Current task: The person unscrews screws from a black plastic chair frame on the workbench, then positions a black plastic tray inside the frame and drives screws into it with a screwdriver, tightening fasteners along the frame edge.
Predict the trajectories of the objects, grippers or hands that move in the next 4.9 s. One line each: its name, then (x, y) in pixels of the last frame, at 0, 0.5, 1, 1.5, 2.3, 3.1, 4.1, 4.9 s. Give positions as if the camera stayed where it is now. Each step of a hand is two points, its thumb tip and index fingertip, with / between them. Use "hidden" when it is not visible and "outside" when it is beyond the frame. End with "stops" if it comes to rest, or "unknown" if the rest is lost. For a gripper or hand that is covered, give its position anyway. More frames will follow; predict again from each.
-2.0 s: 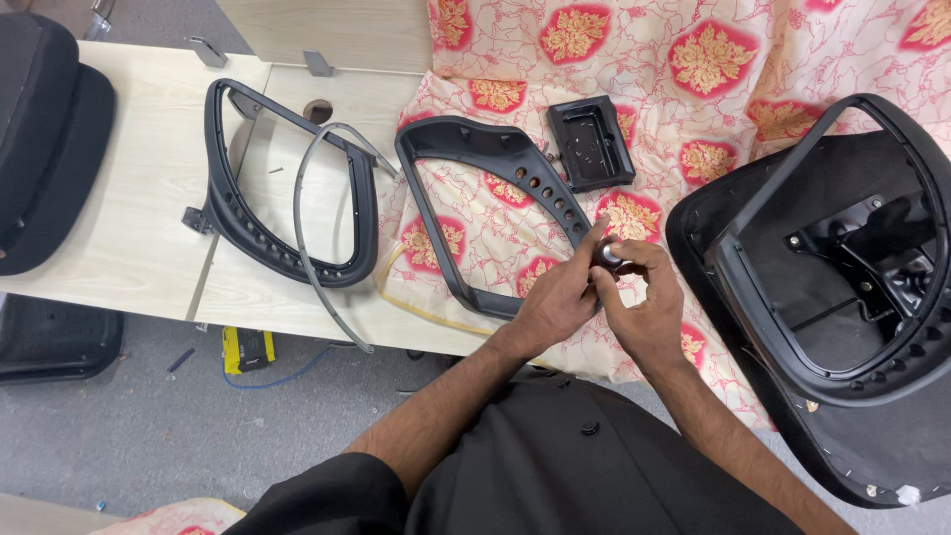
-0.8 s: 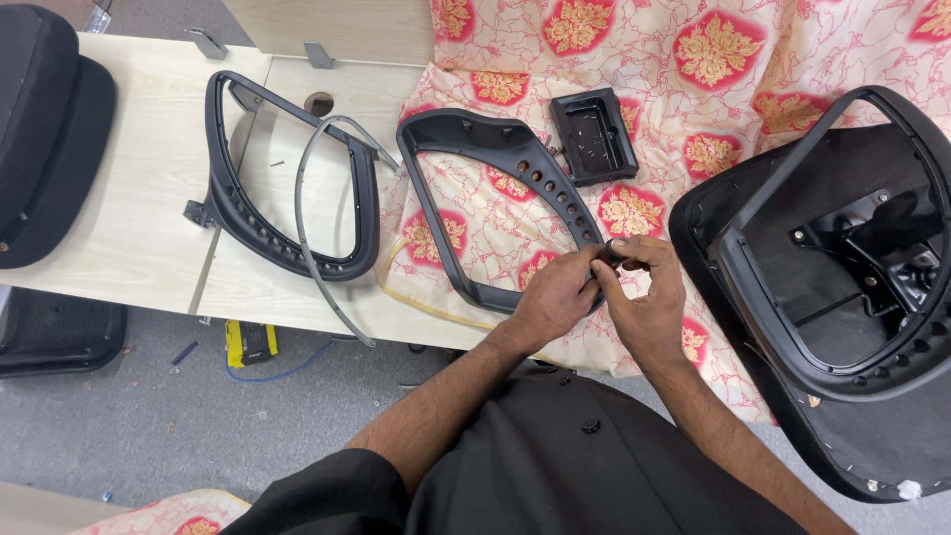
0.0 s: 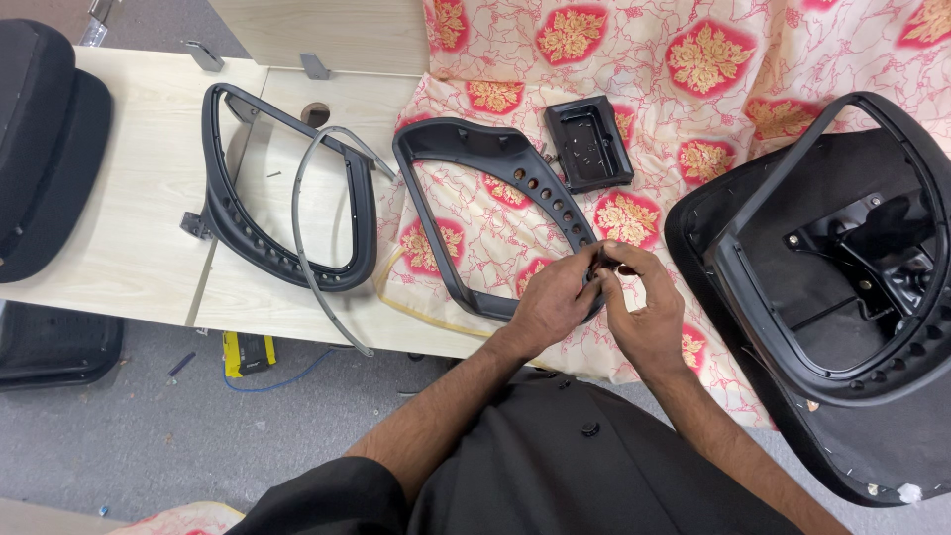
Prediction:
left hand: (602, 281)/(605, 248) (605, 281)/(608, 253) (580, 314)/(562, 286) (581, 301)/(579, 303) stops

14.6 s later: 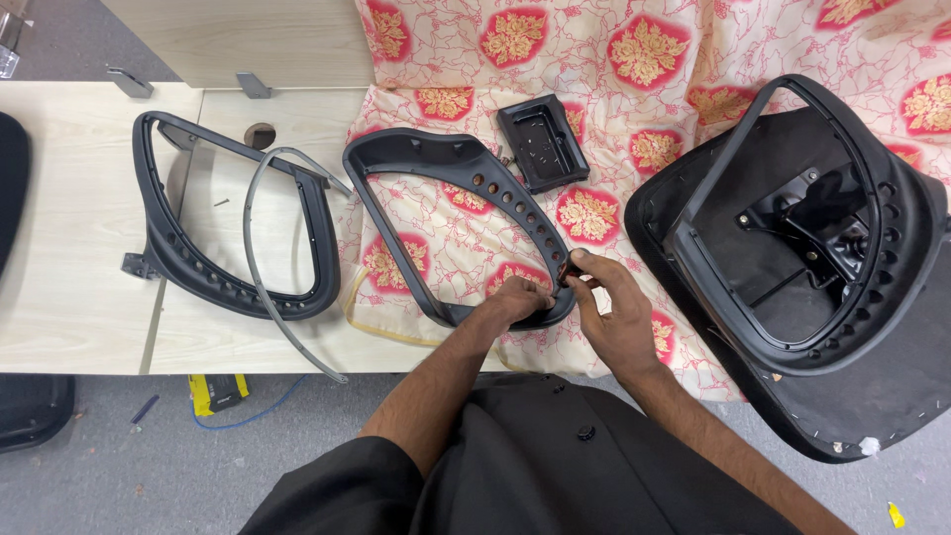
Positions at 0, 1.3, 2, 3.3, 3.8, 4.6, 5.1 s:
screwdriver with dark handle and silver cap: (571, 269) (579, 273) (586, 272) (561, 282) (583, 252) (610, 301) (568, 321)
left hand: (553, 304)/(551, 302) (547, 302)/(549, 302) (549, 300)/(551, 304) (556, 301)/(557, 303) (551, 299)/(554, 296) (426, 272)/(400, 260) (393, 261)/(376, 243)
right hand: (570, 284)/(577, 255) (567, 287)/(588, 264) (584, 282)/(607, 257) (556, 301)/(566, 275) (579, 266)/(599, 239) (566, 273)/(579, 282) (527, 307)/(541, 297)

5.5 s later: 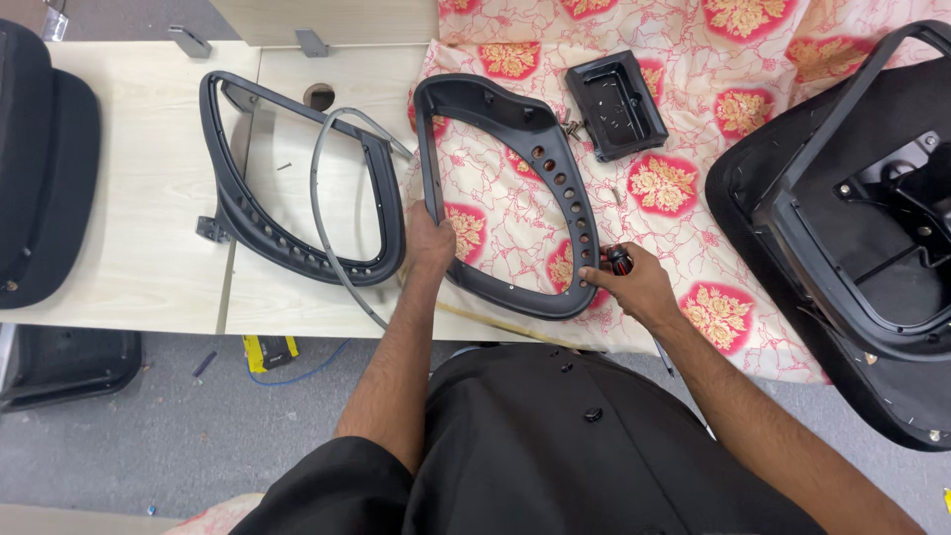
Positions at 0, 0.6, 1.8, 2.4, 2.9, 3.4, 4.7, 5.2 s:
screwdriver with dark handle and silver cap: (630, 282) (649, 235) (725, 147) (735, 139) (731, 143) (708, 155) (693, 226) (689, 223)
small metal screw: hidden hidden hidden hidden hidden (578, 153) (568, 209) (565, 208)
left hand: (446, 219)/(432, 203) (484, 197)/(475, 163) (619, 111)/(622, 113) (622, 112)/(627, 111) (653, 94)/(648, 92) (586, 148)/(583, 143) (583, 208)/(583, 203) (580, 205)/(577, 200)
right hand: (581, 274)/(602, 264) (622, 226)/(628, 223) (704, 150)/(709, 136) (711, 143)/(716, 131) (709, 148)/(714, 136) (687, 160)/(694, 141) (681, 228)/(687, 211) (678, 226)/(685, 207)

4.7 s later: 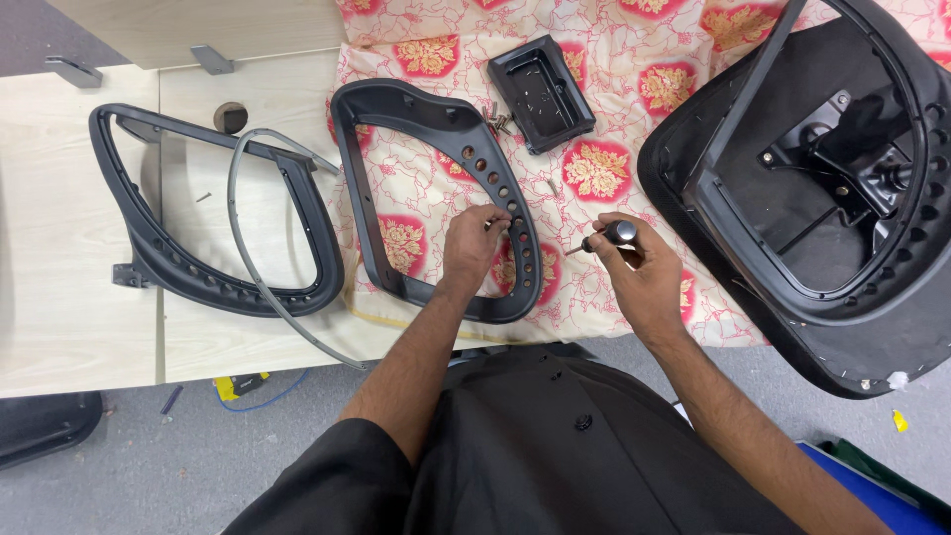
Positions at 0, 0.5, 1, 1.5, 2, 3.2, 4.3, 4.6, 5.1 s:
screwdriver with dark handle and silver cap: (606, 238) (603, 235) (602, 233) (598, 211) (536, 182) (530, 189) (521, 193) (516, 192) (510, 192)
right hand: (594, 243)/(600, 222) (591, 240)/(598, 218) (588, 239)/(595, 217) (589, 216)/(597, 190) (524, 192)/(529, 153) (521, 197)/(523, 157) (511, 211)/(508, 160) (507, 210)/(504, 159) (499, 210)/(496, 162)

